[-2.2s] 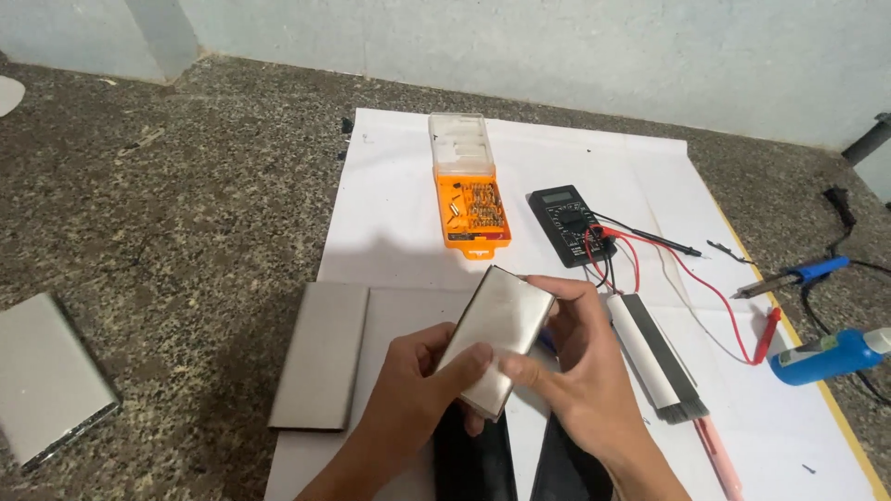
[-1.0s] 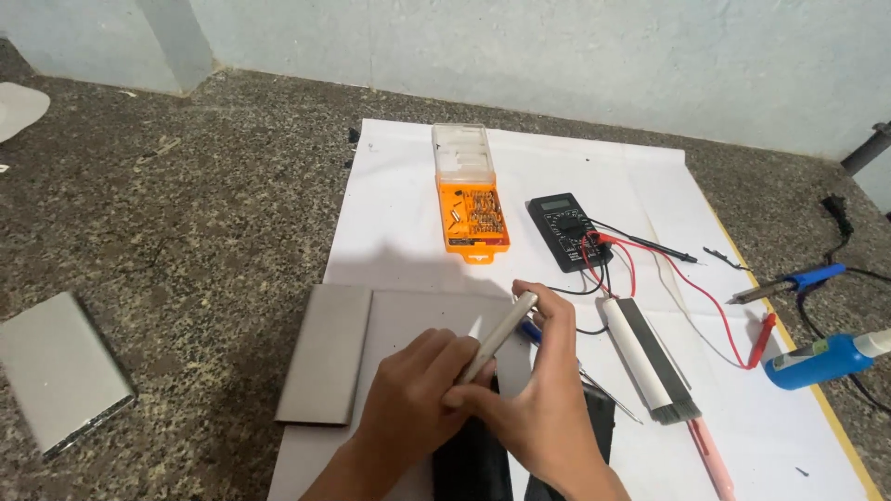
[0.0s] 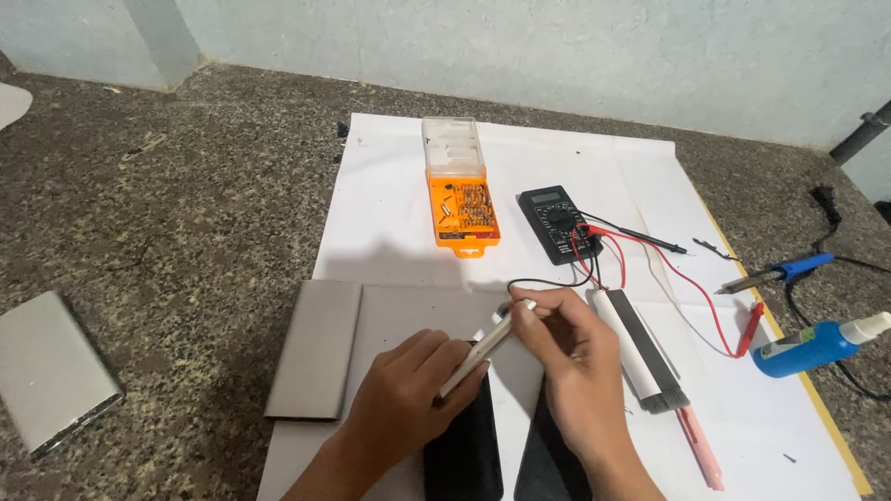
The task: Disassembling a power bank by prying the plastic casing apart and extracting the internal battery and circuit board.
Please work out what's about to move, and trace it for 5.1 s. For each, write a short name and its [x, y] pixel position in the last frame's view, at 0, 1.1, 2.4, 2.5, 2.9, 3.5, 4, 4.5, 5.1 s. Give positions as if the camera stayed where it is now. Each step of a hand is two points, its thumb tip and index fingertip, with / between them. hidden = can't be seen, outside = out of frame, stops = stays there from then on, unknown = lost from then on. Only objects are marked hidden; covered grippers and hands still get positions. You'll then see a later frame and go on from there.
silver battery cell: [483, 351] [471, 434] stops
black power bank casing tray: [462, 437] [453, 419] [466, 421] stops
left hand: [483, 363]/[463, 366] [421, 358]/[432, 337] [441, 359]/[443, 346] [441, 361]/[443, 344] [440, 359]/[444, 346] [444, 355]/[441, 341] [444, 341]/[449, 344] [443, 340]/[449, 341] [449, 351]/[448, 347]
right hand: [518, 311]/[510, 296] [496, 496]/[469, 458] outside/[449, 445] [464, 500]/[449, 447] [475, 442]/[470, 402] [476, 355]/[472, 348] [478, 361]/[478, 346] [480, 360]/[468, 357] [469, 364]/[471, 355]

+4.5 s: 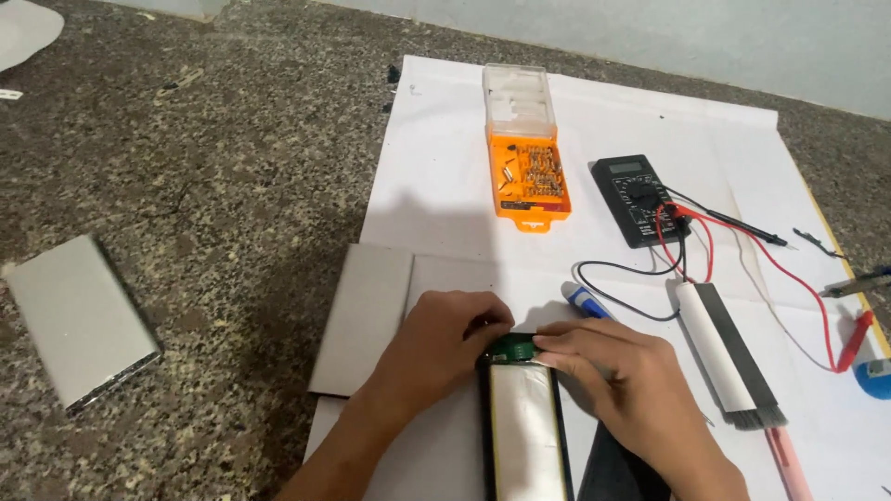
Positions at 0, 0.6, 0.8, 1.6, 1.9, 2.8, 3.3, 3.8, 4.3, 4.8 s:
left hand: [503, 328]/[509, 329] [512, 342]/[510, 337] [508, 346]/[512, 341] [502, 347]/[511, 339] [506, 342]/[509, 342] [509, 342]/[508, 343] [507, 346]/[506, 342] [516, 353]/[507, 344] [517, 352]/[508, 342] [512, 346]/[504, 343]
right hand: [553, 360]/[537, 353] [536, 360]/[538, 350] [535, 359]/[529, 361] [530, 350]/[532, 344] stops

